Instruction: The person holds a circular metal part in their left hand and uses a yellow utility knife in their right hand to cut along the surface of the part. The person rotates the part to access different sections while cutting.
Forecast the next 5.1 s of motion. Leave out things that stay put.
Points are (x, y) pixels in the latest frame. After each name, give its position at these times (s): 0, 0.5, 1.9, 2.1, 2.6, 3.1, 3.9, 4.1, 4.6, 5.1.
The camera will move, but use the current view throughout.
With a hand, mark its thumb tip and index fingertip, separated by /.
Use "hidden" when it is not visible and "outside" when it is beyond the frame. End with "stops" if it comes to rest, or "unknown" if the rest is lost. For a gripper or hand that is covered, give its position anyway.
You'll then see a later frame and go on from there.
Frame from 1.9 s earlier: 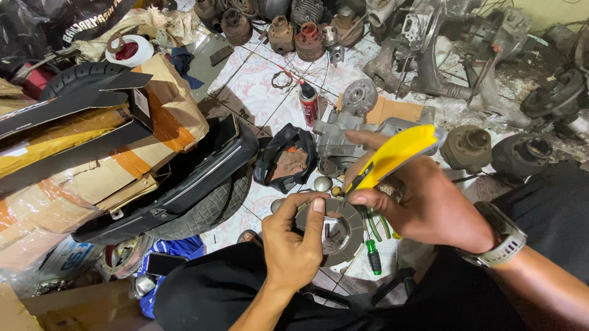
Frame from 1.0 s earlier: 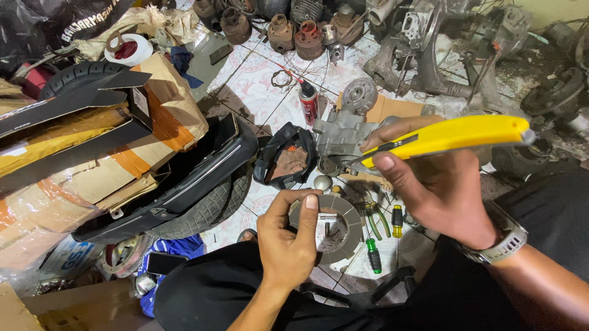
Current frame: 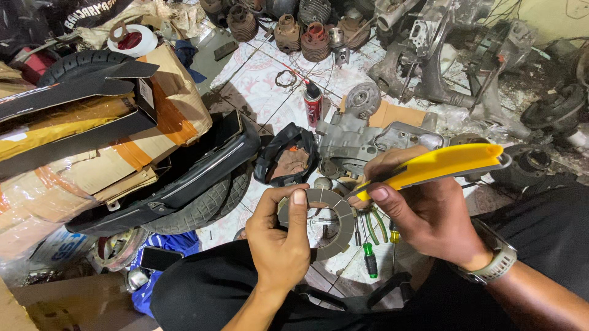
grooved metal clutch ring: (324, 224) (324, 224) (324, 224) (323, 224) (321, 224) (334, 210) (332, 211) stops
yellow utility knife: (430, 166) (421, 182) (427, 211) (430, 219) (427, 251) (421, 214) (410, 237) (398, 247) (396, 249) (393, 249)
left hand: (297, 195)/(305, 192) (299, 195)/(304, 191) (297, 198)/(301, 194) (296, 199)/(301, 194) (293, 202)/(298, 194) (309, 203)/(297, 199) (305, 192)/(309, 202) (305, 197)/(306, 206) (309, 202)/(311, 211) (310, 203)/(312, 212)
right hand: (377, 190)/(374, 173) (367, 204)/(369, 180) (364, 213)/(376, 190) (365, 212)/(383, 190) (357, 232)/(361, 217) (385, 196)/(392, 174) (358, 212)/(360, 192) (347, 217)/(351, 198) stops

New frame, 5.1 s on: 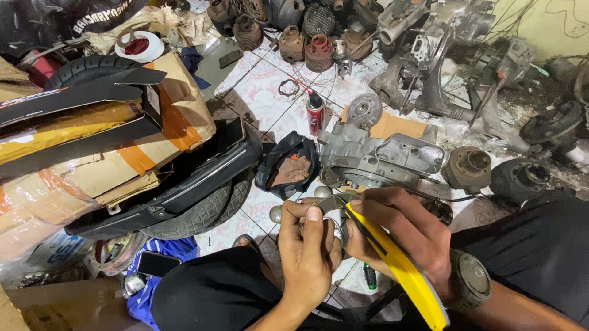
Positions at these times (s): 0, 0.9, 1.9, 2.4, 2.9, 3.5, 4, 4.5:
yellow utility knife: (399, 261) (403, 263) (401, 266) (404, 267) (401, 267) (384, 269) stops
right hand: (351, 225)/(355, 207) (353, 228)/(356, 208) (352, 228)/(356, 213) (353, 234)/(356, 214) (351, 234)/(354, 213) (345, 238)/(348, 215) stops

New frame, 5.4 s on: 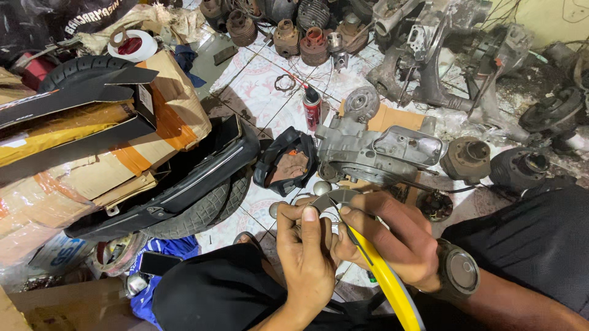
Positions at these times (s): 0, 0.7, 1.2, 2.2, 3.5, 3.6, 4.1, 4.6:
grooved metal clutch ring: (335, 214) (337, 216) (337, 223) (333, 223) (336, 232) stops
yellow utility knife: (382, 271) (388, 278) (429, 263) (454, 176) (418, 164) (412, 168) (411, 177) (415, 183)
left hand: (310, 213)/(310, 224) (311, 214)/(313, 228) (312, 211)/(321, 203) (322, 203)/(327, 195) (323, 205)/(321, 203) stops
right hand: (338, 237)/(346, 215) (340, 242)/(344, 221) (364, 215)/(366, 210) (390, 188)/(383, 169) (373, 193)/(370, 181) (366, 199)/(365, 184) (363, 207)/(364, 185) (365, 209)/(366, 191)

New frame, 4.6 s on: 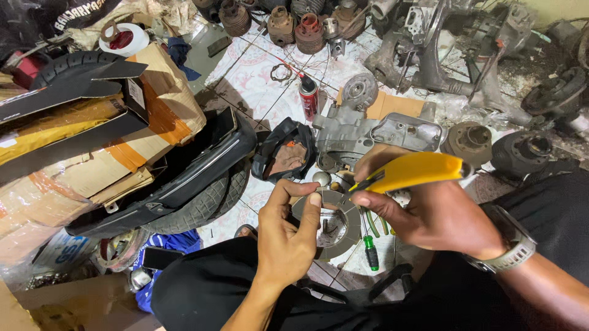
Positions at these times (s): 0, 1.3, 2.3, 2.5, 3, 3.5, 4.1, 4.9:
yellow utility knife: (408, 171) (401, 187) (409, 179) (408, 178) (411, 176) (411, 181) (413, 190) (409, 196)
right hand: (357, 200)/(359, 181) (353, 211)/(354, 196) (358, 203)/(361, 190) (356, 203)/(361, 187) (357, 199)/(366, 180) (359, 205)/(367, 184) (357, 207)/(367, 185) (352, 207)/(367, 181)

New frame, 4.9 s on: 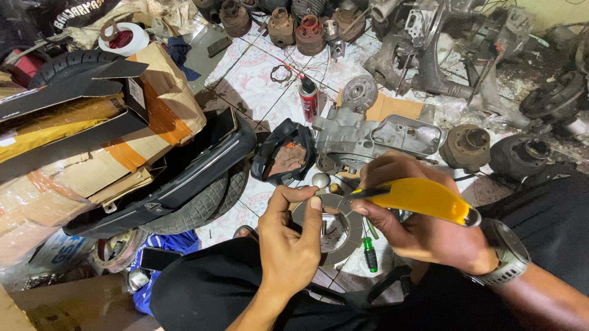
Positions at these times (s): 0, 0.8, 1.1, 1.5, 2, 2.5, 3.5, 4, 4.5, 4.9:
yellow utility knife: (412, 197) (396, 258) (384, 264) (384, 264) (395, 265) (389, 265) (434, 264) (431, 187) (428, 167) (422, 176)
left hand: (315, 200)/(313, 198) (306, 198)/(307, 196) (305, 201)/(303, 197) (304, 202)/(303, 200) (304, 203)/(304, 198) (305, 203)/(303, 200) (302, 203)/(302, 200) (310, 201)/(308, 198) (314, 203)/(313, 201) (317, 204)/(315, 203)
right hand: (356, 208)/(370, 182) (345, 226)/(357, 203) (340, 235)/(351, 211) (340, 232)/(349, 208) (343, 229)/(352, 207) (338, 233)/(350, 210) (358, 241)/(357, 217) (372, 208)/(370, 196) (374, 194)/(367, 185) (369, 202)/(364, 190)

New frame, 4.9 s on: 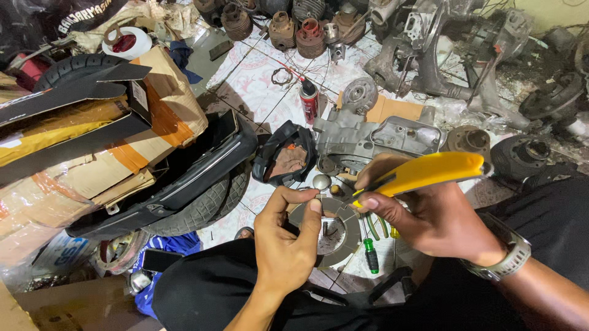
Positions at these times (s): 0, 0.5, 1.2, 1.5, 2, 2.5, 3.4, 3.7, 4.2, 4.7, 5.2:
grooved metal clutch ring: (329, 231) (329, 231) (330, 229) (327, 228) (325, 225) (325, 225) (325, 226) (326, 226) (330, 211) (342, 216) (352, 217)
yellow utility knife: (419, 174) (420, 172) (420, 155) (420, 184) (404, 211) (406, 209) (414, 202) (415, 196) (413, 182) (403, 190) (414, 187)
left hand: (316, 202)/(314, 202) (316, 204)/(314, 202) (314, 200)/(313, 199) (312, 202)/(311, 200) (312, 200)/(310, 196) (311, 200)/(310, 198) (312, 200)/(308, 199) (312, 200)/(309, 198) (302, 189)/(302, 188) (332, 194)/(331, 186) (336, 195)/(344, 188)
right hand: (366, 200)/(361, 189) (365, 204)/(361, 189) (377, 186)/(359, 181) (365, 211)/(355, 194) (353, 222)/(353, 197) (351, 221)/(356, 198) (355, 213)/(358, 190) (357, 205)/(361, 180) (374, 171)/(358, 155) (354, 193)/(351, 168) (362, 190)/(362, 166)

